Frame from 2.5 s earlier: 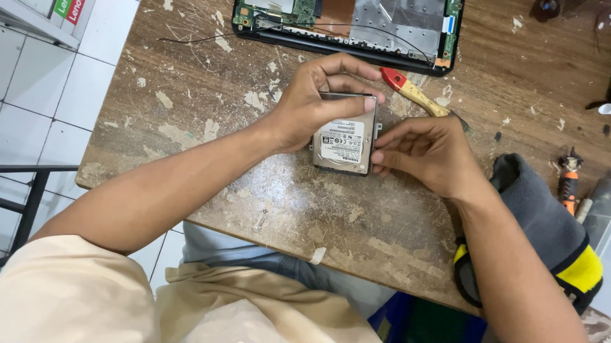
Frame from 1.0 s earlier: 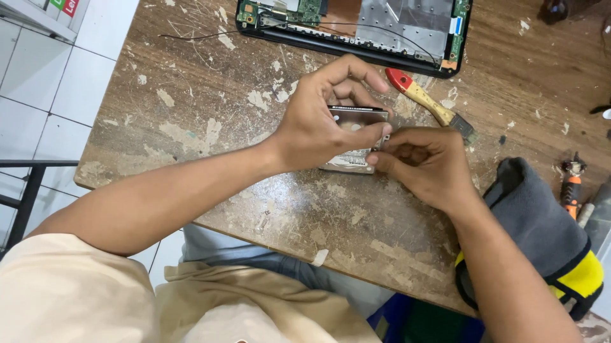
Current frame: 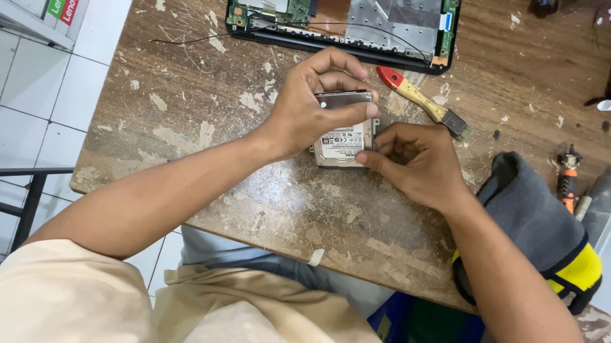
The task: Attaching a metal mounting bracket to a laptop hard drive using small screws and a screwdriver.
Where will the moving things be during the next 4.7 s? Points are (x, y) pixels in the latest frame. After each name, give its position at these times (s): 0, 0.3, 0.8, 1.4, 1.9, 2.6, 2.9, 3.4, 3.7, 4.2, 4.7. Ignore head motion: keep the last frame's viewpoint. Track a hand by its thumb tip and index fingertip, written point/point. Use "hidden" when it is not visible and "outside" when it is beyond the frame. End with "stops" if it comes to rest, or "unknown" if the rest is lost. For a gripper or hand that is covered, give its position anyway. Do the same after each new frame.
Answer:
silver laptop hard drive: (345, 131) (350, 118) (346, 123) (347, 126) (345, 126) (318, 103) (317, 102) (321, 99) (322, 98) (321, 98) (318, 104)
thin metal mounting bracket: (375, 131) (382, 122) (377, 127) (372, 136) (370, 142) (341, 126) (342, 124) (343, 122) (347, 119) (343, 117) (345, 141)
orange and black screwdriver: (567, 186) (567, 186) (567, 186) (567, 186) (558, 197) (413, 74) (403, 97) (409, 100) (415, 98) (410, 105) (399, 103)
left hand: (376, 112)/(366, 76) (354, 85)/(358, 63) (376, 135)/(375, 106) (387, 135)/(383, 105) (377, 134)/(376, 103) (351, 115)/(363, 79) (353, 111)/(367, 79) (353, 110)/(368, 83) (354, 110)/(370, 84) (352, 100)/(370, 75) (338, 97)/(358, 82)
right hand: (359, 157)/(369, 156) (367, 149)/(374, 144) (359, 152)/(367, 149) (353, 164)/(371, 150) (537, 172)/(566, 163) (403, 82)/(399, 50) (387, 111)/(393, 86) (392, 106)/(391, 91) (400, 99)/(400, 83) (396, 105)/(395, 92) (387, 105)/(385, 94)

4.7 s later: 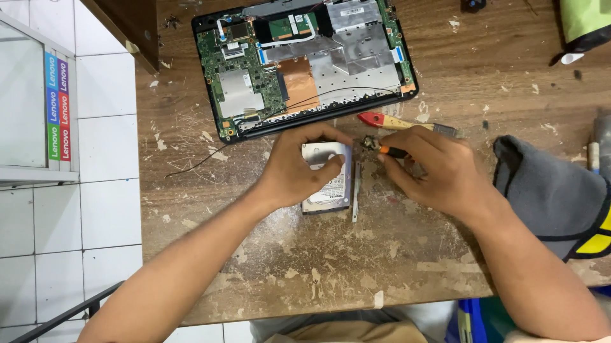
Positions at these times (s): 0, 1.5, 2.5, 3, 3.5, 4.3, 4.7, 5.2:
silver laptop hard drive: (327, 177) (337, 188) (335, 190) stops
orange and black screwdriver: (395, 152) (399, 149) (408, 151) stops
left hand: (341, 163)/(352, 147) (350, 156)/(352, 148) (350, 171)/(348, 151) (348, 180)/(349, 147) (345, 169)/(343, 142) (355, 173)/(351, 137) (359, 181)/(357, 145) (356, 176)/(356, 161)
right hand: (385, 155)/(379, 148) (389, 153)/(387, 149) (399, 159)/(399, 141) (397, 166)/(402, 142) (364, 189)/(370, 183) (369, 189)/(362, 189) (363, 191)/(358, 193) (407, 172)/(415, 148)

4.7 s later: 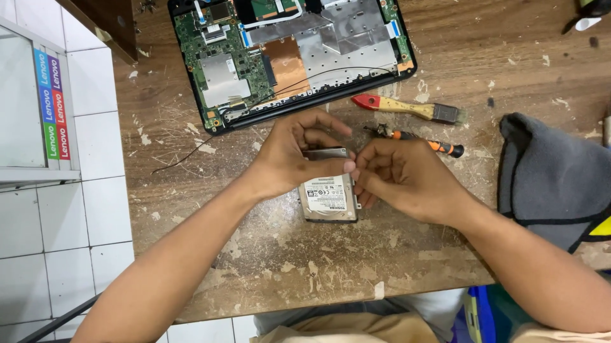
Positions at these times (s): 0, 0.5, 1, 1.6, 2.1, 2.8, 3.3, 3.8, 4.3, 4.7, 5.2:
silver laptop hard drive: (327, 185) (326, 184) (325, 182) (326, 184) (323, 185) (324, 188) (323, 190) (322, 190) (321, 190) stops
thin metal mounting bracket: (355, 184) (354, 184) (353, 181) (353, 183) (351, 185) (351, 191) (350, 193) (349, 192) (348, 191) (345, 194) (345, 195)
orange and black screwdriver: (412, 139) (409, 138) (415, 137) (412, 148) (408, 152) (410, 154) (403, 157) (400, 156) (399, 157) (398, 156) (399, 163)
left hand: (353, 170)/(350, 131) (350, 164)/(349, 148) (351, 160)/(352, 152) (351, 162)/(353, 156) (351, 157)/(353, 156) (353, 175)/(355, 133) (352, 177)/(353, 141) (353, 173)/(352, 143) (353, 174)/(353, 146) (351, 176)/(353, 142) (351, 179)/(352, 145)
right hand: (357, 180)/(353, 182) (406, 158)/(413, 132) (414, 147)/(417, 129) (412, 156)/(417, 142) (408, 157)/(409, 146) (412, 159)/(416, 149) (402, 165)/(407, 151) (402, 162)/(410, 148) (404, 160)/(409, 152) (395, 166)/(394, 147) (395, 176)/(395, 160)

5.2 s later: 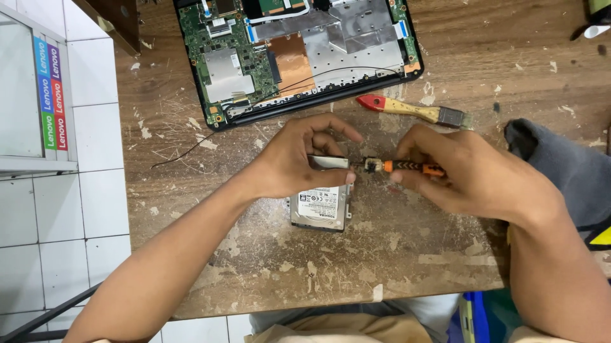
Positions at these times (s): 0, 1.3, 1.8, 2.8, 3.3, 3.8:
silver laptop hard drive: (320, 193) (317, 195) (318, 195) (320, 202) (315, 211) (316, 212)
thin metal mounting bracket: (347, 197) (344, 200) (345, 200) (346, 209) (336, 223) (336, 224)
orange and black screwdriver: (404, 167) (401, 169) (403, 165) (420, 168) (416, 182) (400, 184)
left hand: (355, 181)/(357, 146) (352, 185)/(354, 156) (355, 187)/(354, 159) (348, 193)/(354, 167) (339, 210)/(355, 178) (341, 215)/(364, 169)
right hand: (399, 180)/(400, 163) (393, 178)/(385, 171) (393, 182)/(395, 168) (410, 185)/(407, 167) (403, 202)/(400, 184) (357, 201)/(351, 178)

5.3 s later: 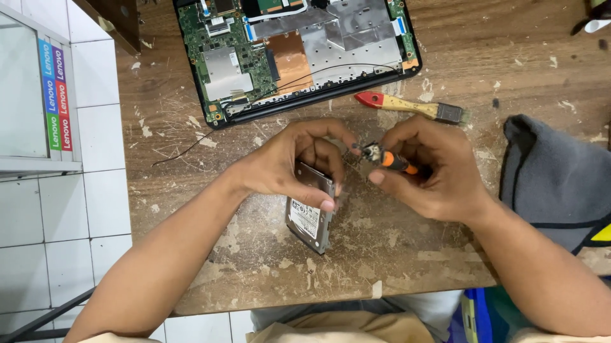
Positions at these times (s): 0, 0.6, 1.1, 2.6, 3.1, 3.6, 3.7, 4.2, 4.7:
silver laptop hard drive: (310, 207) (316, 197) (315, 197) (318, 189) (317, 189) (317, 189) (317, 189) (314, 194) (309, 199)
thin metal mounting bracket: (329, 218) (344, 205) (343, 204) (346, 192) (345, 191) (345, 191) (345, 193) (342, 199) (336, 206)
orange and black screwdriver: (397, 163) (408, 136) (411, 140) (406, 150) (405, 152) (407, 154) (406, 156) (403, 161) (400, 170)
left hand: (330, 206)/(356, 156) (350, 189)/(353, 179) (350, 185)/(349, 179) (352, 167)/(350, 163) (352, 168)/(351, 159) (352, 166)/(351, 162) (352, 168)/(352, 162) (355, 176)/(353, 176) (352, 186)/(351, 184)
right hand: (370, 174)/(384, 156) (389, 143)/(405, 125) (399, 146)/(405, 135) (397, 157)/(401, 145) (400, 157)/(407, 152) (400, 159)/(408, 154) (399, 158)/(409, 156) (398, 172)/(403, 164) (408, 168)/(399, 170)

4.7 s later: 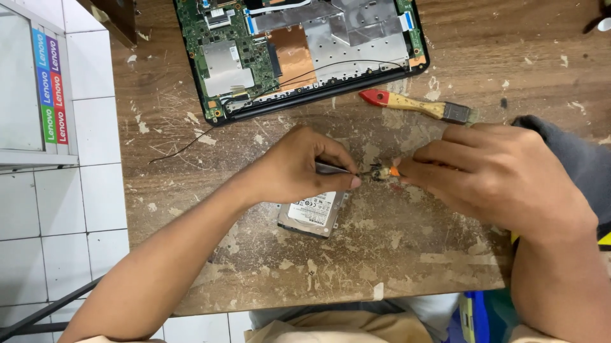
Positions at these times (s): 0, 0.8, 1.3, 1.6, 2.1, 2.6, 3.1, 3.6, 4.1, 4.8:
orange and black screwdriver: (409, 171) (407, 170) (407, 177) (408, 180) (424, 154) (401, 155) (393, 162) (400, 165) (398, 165) (425, 143)
left hand: (358, 187)/(356, 185) (357, 193)/(358, 188) (357, 193)/(356, 191) (356, 194)/(359, 186) (356, 193)/(372, 159) (346, 187)/(354, 140) (345, 185)/(350, 147) (345, 183)/(342, 163) (345, 183)/(341, 162) (352, 180)/(350, 142)
right hand: (416, 170)/(408, 171) (406, 168)/(401, 175) (415, 175)/(401, 169) (406, 186)/(393, 168) (418, 165)/(416, 146) (358, 207)/(378, 189) (343, 200)/(397, 187) (346, 200)/(399, 191) (346, 201)/(396, 190) (414, 158)/(426, 127)

